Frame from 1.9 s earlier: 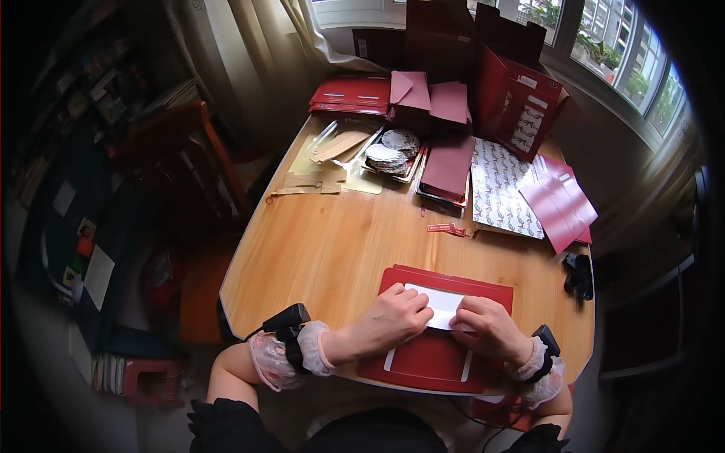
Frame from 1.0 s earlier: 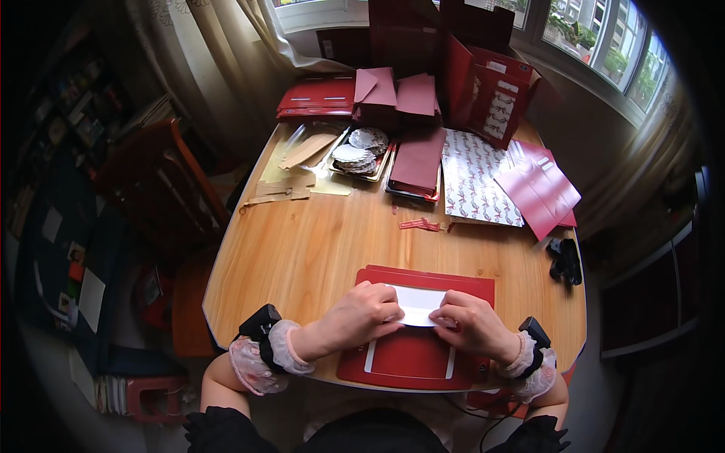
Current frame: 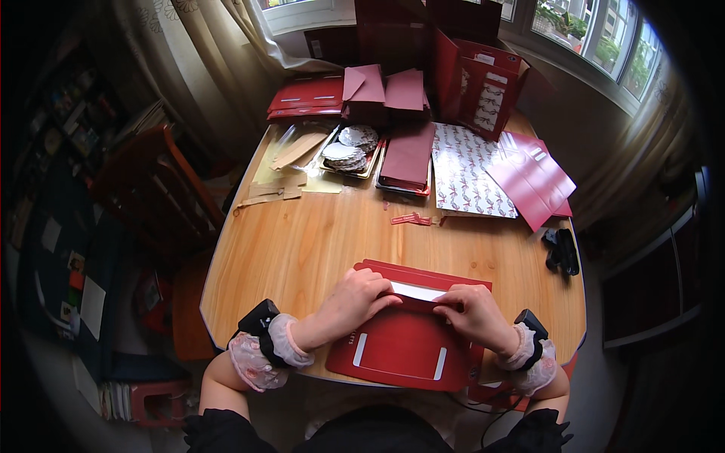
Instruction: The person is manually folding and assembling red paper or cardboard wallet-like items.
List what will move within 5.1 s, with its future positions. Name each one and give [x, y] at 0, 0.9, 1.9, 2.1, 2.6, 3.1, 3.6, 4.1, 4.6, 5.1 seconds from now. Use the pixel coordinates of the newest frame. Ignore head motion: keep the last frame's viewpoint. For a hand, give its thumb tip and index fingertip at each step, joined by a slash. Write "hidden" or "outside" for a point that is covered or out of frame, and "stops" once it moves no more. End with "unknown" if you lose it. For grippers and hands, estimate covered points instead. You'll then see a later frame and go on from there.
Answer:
red cardboard money-wallet holder: [408, 325] [407, 326] [406, 327] [404, 325] [410, 324] [407, 326] [407, 324] [418, 315] stops
left hand: [398, 302]/[385, 295] [396, 301]/[388, 286] [391, 315]/[408, 306] [398, 317]/[415, 304] [400, 320]/[414, 303] [395, 321]/[413, 303] [391, 321]/[408, 302] [403, 318]/[413, 290] [397, 316]/[402, 290] [397, 316]/[404, 290]
right hand: [436, 312]/[436, 305] [435, 311]/[442, 299] [433, 313]/[438, 299] [441, 312]/[446, 301] [439, 313]/[435, 303] [438, 327]/[422, 303] [443, 336]/[441, 322] [455, 314]/[448, 297] [462, 317]/[459, 301] [436, 320]/[426, 296]

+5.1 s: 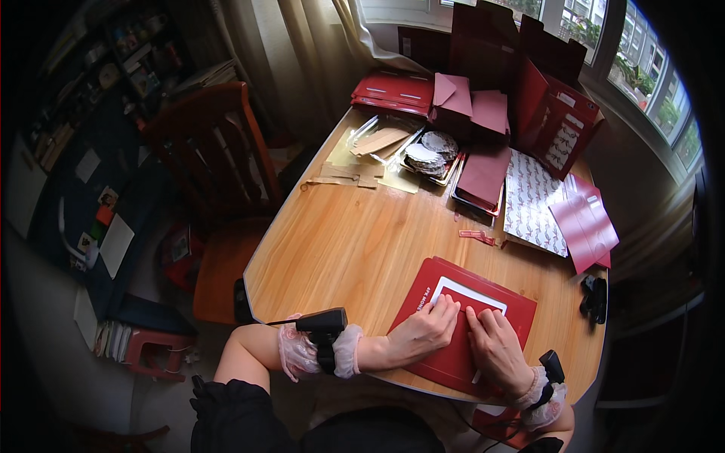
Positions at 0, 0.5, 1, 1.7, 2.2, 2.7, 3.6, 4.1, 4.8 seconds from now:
red cardboard money-wallet holder: [462, 328] [462, 328] [462, 327] [457, 329] [456, 328] [456, 327] [452, 326] [453, 334] [465, 345]
left hand: [440, 324]/[453, 301] [441, 321]/[452, 299] [439, 321]/[452, 300] [434, 321]/[450, 301] [431, 321]/[444, 301] [431, 319]/[442, 299] [433, 281]/[447, 263] [431, 290]/[434, 268] [426, 298]/[430, 289]
right hand: [474, 335]/[472, 311] [479, 335]/[476, 312] [492, 340]/[493, 321] [477, 334]/[478, 311] [478, 338]/[484, 318] [483, 336]/[486, 324] [504, 326]/[517, 296] [506, 309]/[519, 290] [509, 302]/[521, 297]

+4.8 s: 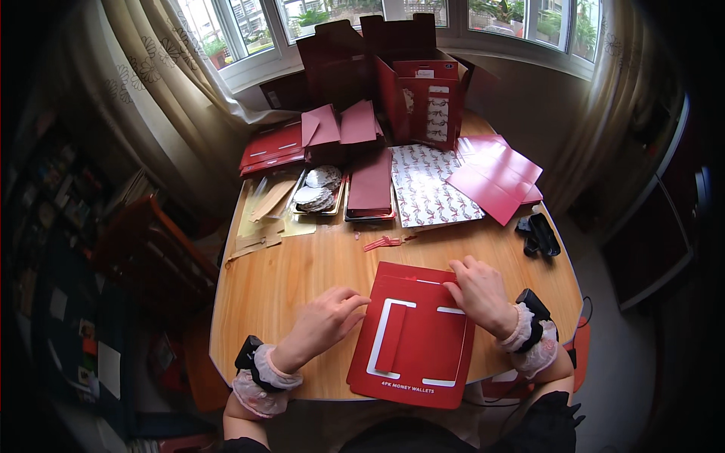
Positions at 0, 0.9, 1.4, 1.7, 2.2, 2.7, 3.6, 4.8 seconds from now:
red cardboard money-wallet holder: [420, 341] [395, 344] [392, 345] [391, 351] [382, 342] [388, 324] [405, 340] [401, 349]
left hand: [361, 317]/[362, 308] [349, 327]/[368, 318] [363, 328]/[369, 312] [358, 329]/[362, 320] [344, 311]/[349, 307] [340, 302]/[345, 301] [363, 311]/[365, 305] [391, 317]/[390, 304]
right hand: [447, 284]/[457, 274] [438, 283]/[436, 274] [437, 288]/[436, 282] [436, 288]/[437, 283] [433, 293]/[427, 284] [432, 292]/[425, 264] [428, 293]/[416, 265] [422, 304]/[403, 278]

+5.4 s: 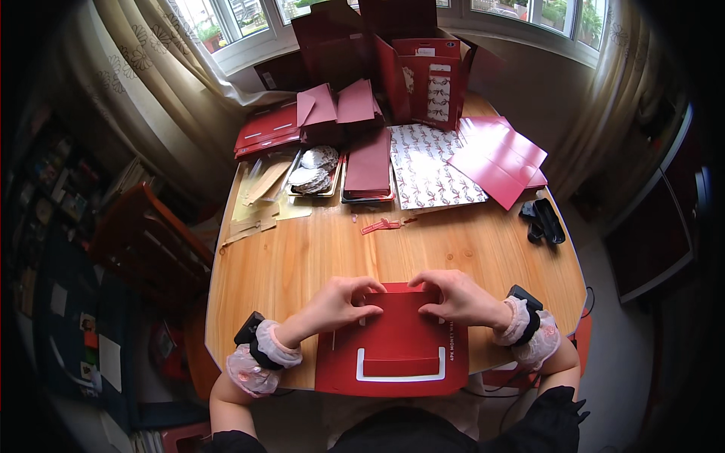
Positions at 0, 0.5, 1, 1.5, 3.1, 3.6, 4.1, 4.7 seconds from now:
left hand: [379, 307]/[374, 296] [383, 318]/[383, 298] [377, 318]/[387, 298] [376, 313]/[386, 286] [377, 305]/[382, 290] [378, 306]/[381, 289] [378, 304]/[382, 288] [379, 316]/[387, 288]
right hand: [423, 313]/[415, 287] [420, 314]/[403, 289] [419, 312]/[399, 294] [419, 308]/[406, 285] [420, 301]/[406, 287] unknown

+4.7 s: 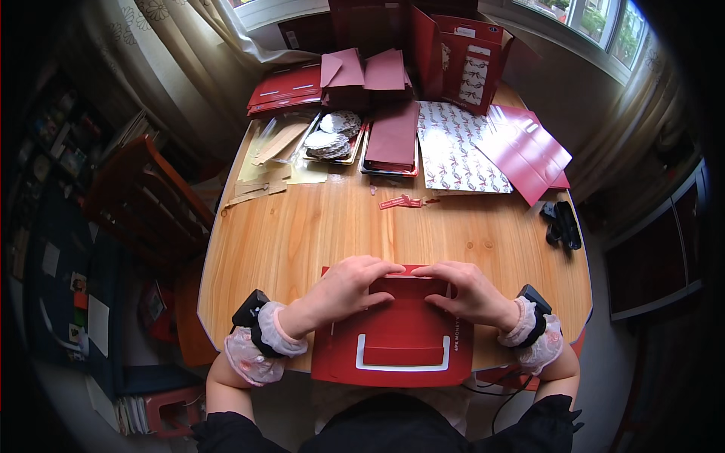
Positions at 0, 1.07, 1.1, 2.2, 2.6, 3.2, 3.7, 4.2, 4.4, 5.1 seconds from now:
left hand: [389, 298]/[402, 270] [386, 298]/[413, 278] [386, 298]/[412, 278] [374, 318]/[375, 314] [363, 330]/[378, 312] [357, 333]/[374, 313] [359, 333]/[375, 313] [359, 333]/[374, 312] [362, 332]/[378, 310] [368, 331]/[377, 311]
right hand: [431, 300]/[417, 275] [430, 303]/[422, 296] [430, 303]/[422, 296] [433, 324]/[435, 320] [434, 341]/[430, 327] [435, 341]/[425, 324] [434, 336]/[418, 318] [447, 338]/[435, 316] [447, 337]/[436, 319] [418, 335]/[425, 326]

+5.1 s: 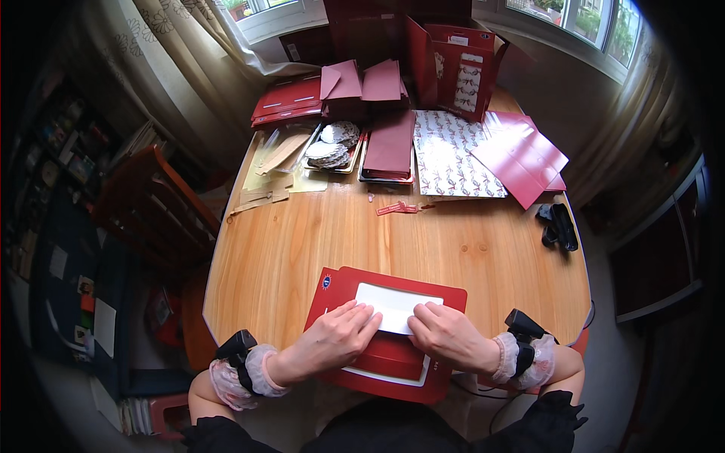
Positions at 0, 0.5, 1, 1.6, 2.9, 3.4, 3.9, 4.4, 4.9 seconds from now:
left hand: [366, 332]/[374, 313] [364, 331]/[374, 316] [375, 327]/[381, 317] [387, 323]/[381, 317] [386, 310]/[376, 303] [383, 308]/[375, 294] [382, 307]/[373, 292] [378, 317]/[394, 306] [376, 321]/[398, 312]
right hand: [414, 336]/[421, 328] [413, 337]/[420, 332] [417, 335]/[422, 328] [419, 336]/[426, 323] [419, 318]/[423, 315] [420, 320]/[416, 308] [421, 320]/[415, 300] [420, 319]/[416, 310] [423, 326]/[410, 311]

